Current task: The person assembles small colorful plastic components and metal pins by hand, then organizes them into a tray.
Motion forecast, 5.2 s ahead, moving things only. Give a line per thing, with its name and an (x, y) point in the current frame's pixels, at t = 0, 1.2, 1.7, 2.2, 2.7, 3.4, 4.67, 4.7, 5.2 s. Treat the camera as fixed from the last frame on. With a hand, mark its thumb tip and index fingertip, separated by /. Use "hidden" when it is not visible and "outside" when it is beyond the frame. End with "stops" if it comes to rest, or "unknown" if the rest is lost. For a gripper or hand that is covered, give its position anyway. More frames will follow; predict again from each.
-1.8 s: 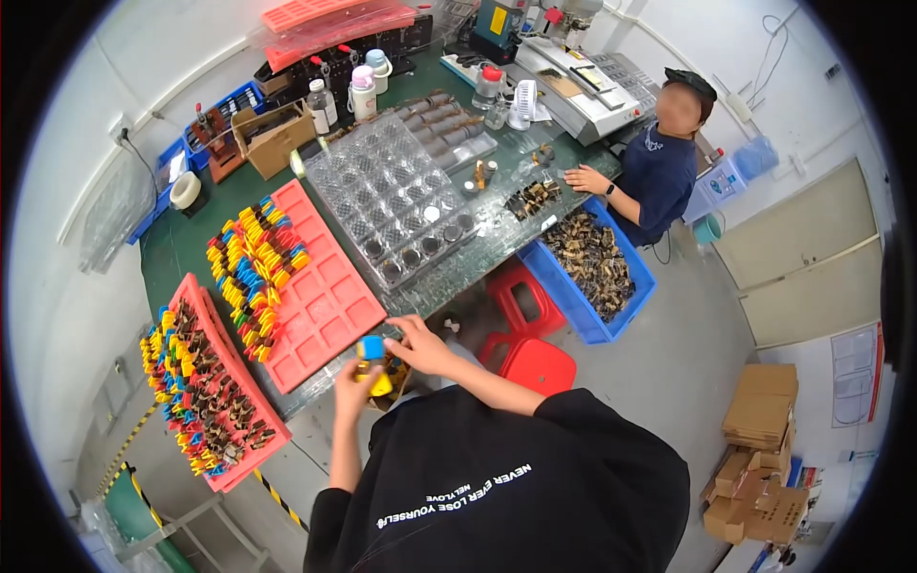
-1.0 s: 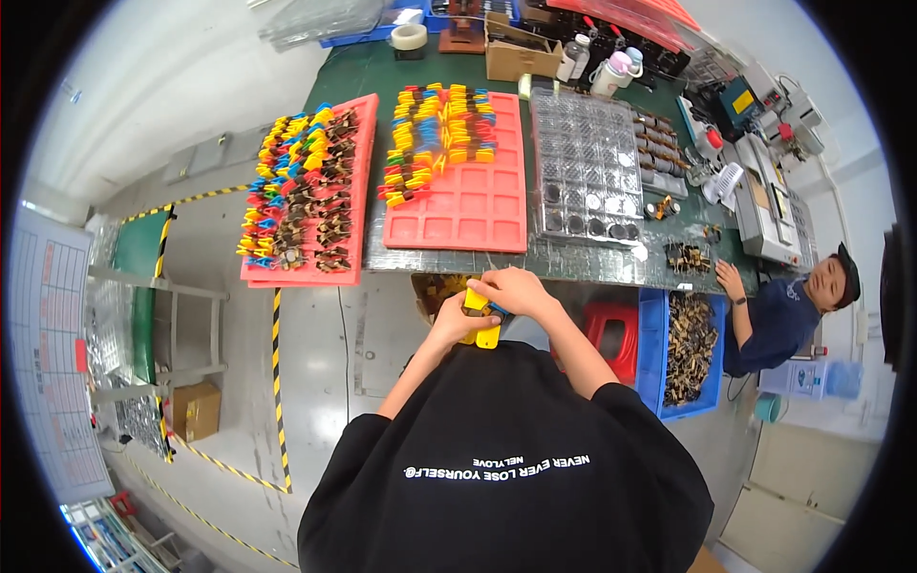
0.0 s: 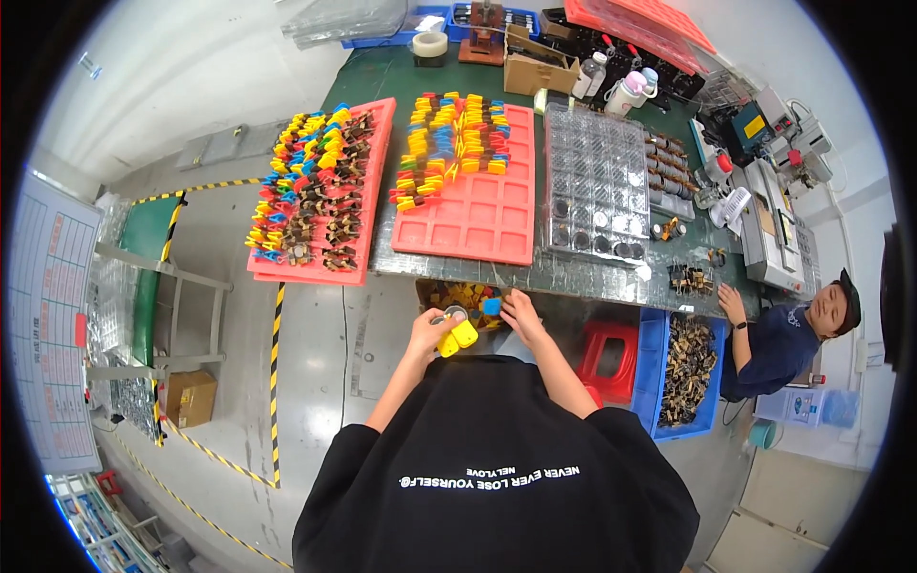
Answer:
pair of round metal parts: (453, 315) (440, 313) (497, 298) (601, 213) (591, 214) stops
yellow plastic clips: (457, 338) (484, 318) hidden hidden hidden hidden hidden hidden hidden
pair of round metal parts: hidden hidden hidden hidden hidden (497, 261) (464, 322) (460, 322) (460, 300)
red and yellow plastic clips: hidden hidden hidden hidden hidden (494, 245) (525, 332) (520, 333) hidden
red and yellow plastic clips: hidden hidden hidden hidden hidden (500, 281) (463, 346) (459, 346) (474, 312)
left hand: (460, 316)/(452, 318) (427, 302)/(434, 314) (491, 288)/(489, 297) (466, 281)/(469, 282) (427, 218)/(422, 200) (510, 265)/(505, 256) (474, 325)/(472, 319) (469, 322)/(467, 318) (461, 292)/(467, 289)
right hand: (515, 289)/(509, 291) (486, 301)/(487, 324) (499, 301)/(497, 298) (601, 217)/(601, 210) (585, 242)/(590, 220) (528, 252)/(532, 236) (526, 303)/(520, 324) (523, 308)/(517, 332) (489, 297)/(481, 306)

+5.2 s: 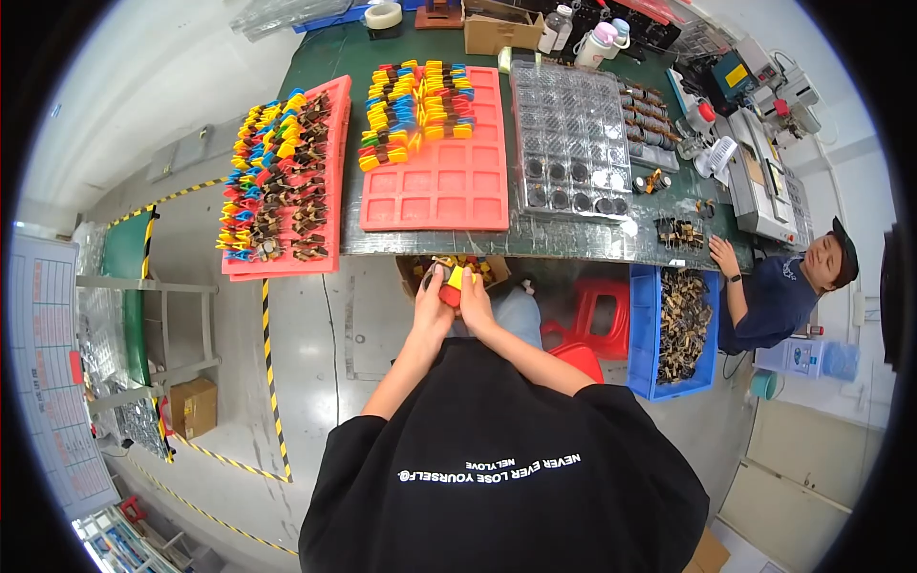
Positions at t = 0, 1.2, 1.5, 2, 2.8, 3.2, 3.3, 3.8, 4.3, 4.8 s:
pair of round metal parts: (437, 276) (468, 286) (512, 277) (612, 184) (608, 178) stops
pair of round metal parts: hidden hidden hidden hidden hidden (447, 125) (466, 146) (490, 284) (460, 299) (419, 292)
blue and yellow plastic clips: hidden hidden hidden hidden (452, 136) (459, 130) (462, 135) (484, 265) (465, 265) (471, 267)
red and yellow plastic clips: hidden hidden hidden hidden hidden hidden (471, 168) (502, 313) (472, 329) (445, 301)
left hand: (437, 268)/(443, 264) (464, 283)/(461, 296) (499, 273)/(504, 287) (591, 196)/(599, 187) (435, 132)/(438, 119) (456, 144)/(449, 133) (473, 152)/(463, 144) (510, 293)/(490, 274) (482, 309)/(473, 299) (426, 284)/(429, 285)
right hand: (467, 269)/(460, 279) (474, 281)/(472, 286) (530, 276)/(528, 275) (619, 197)/(621, 186) (613, 248)/(616, 235) (578, 268)/(578, 254) (567, 268)/(567, 255) (474, 240)/(495, 249) (460, 234)/(474, 247) (480, 254)/(478, 271)

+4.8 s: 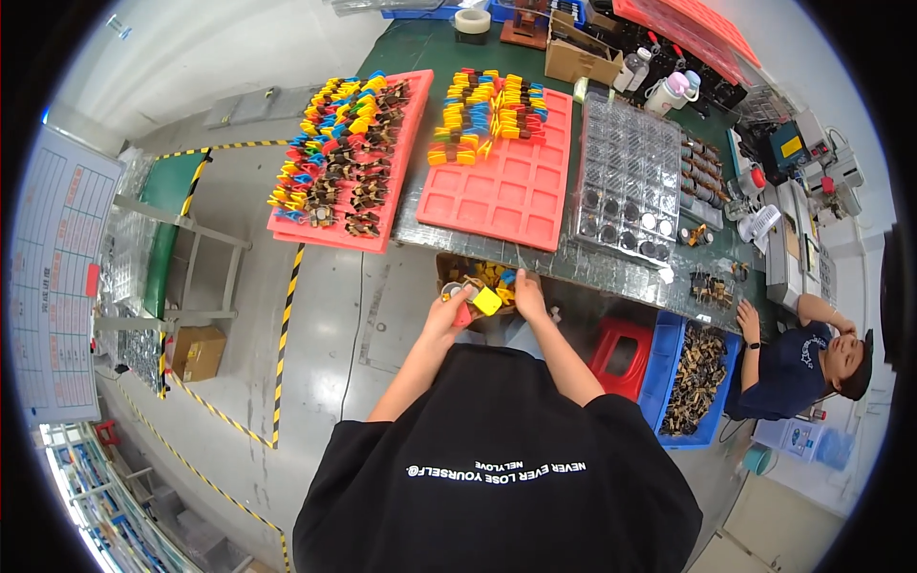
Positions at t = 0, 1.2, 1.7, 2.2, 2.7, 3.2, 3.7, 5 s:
pair of round metal parts: (458, 291) (457, 284) (545, 244) (592, 172) stops
pair of round metal parts: hidden hidden hidden hidden (497, 130) (545, 195) (532, 286) (463, 287)
red plastic clips: hidden hidden hidden hidden (514, 134) (551, 180) (536, 267) hidden
yellow plastic clips: hidden hidden hidden hidden hidden (545, 214) (536, 312) (480, 297)
left hand: (466, 285)/(467, 287) (453, 275)/(454, 289) (544, 244)/(539, 245) (583, 191)/(596, 180) (500, 142)/(505, 127) (548, 200)/(541, 190) (545, 304)/(534, 275) (467, 282)/(468, 281)
right hand: (520, 269)/(514, 285) (499, 283)/(501, 297) (567, 336)/(565, 338) (591, 364)/(583, 365) (597, 350)/(592, 351) (593, 281)/(593, 281) (528, 255)/(549, 269) (499, 278)/(484, 289)

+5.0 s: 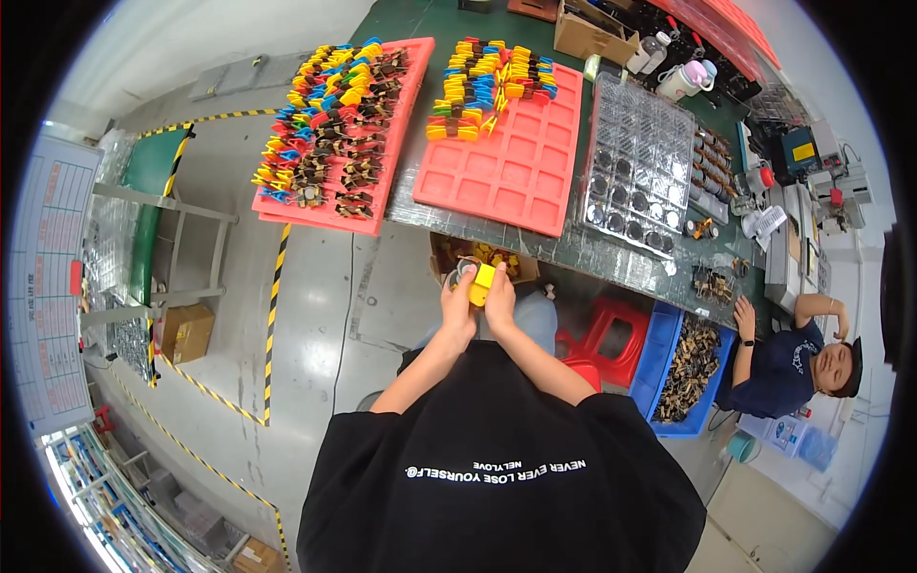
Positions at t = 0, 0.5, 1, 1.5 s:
pair of round metal parts: (464, 272) (462, 272) (511, 249) (648, 178)
left hand: (469, 268)/(469, 266) (459, 266)/(458, 276) (515, 244)/(508, 254) (647, 184)/(652, 179)
right hand: (503, 264)/(485, 273) (513, 267)/(500, 282) (525, 285)/(533, 283) (589, 364)/(584, 367)

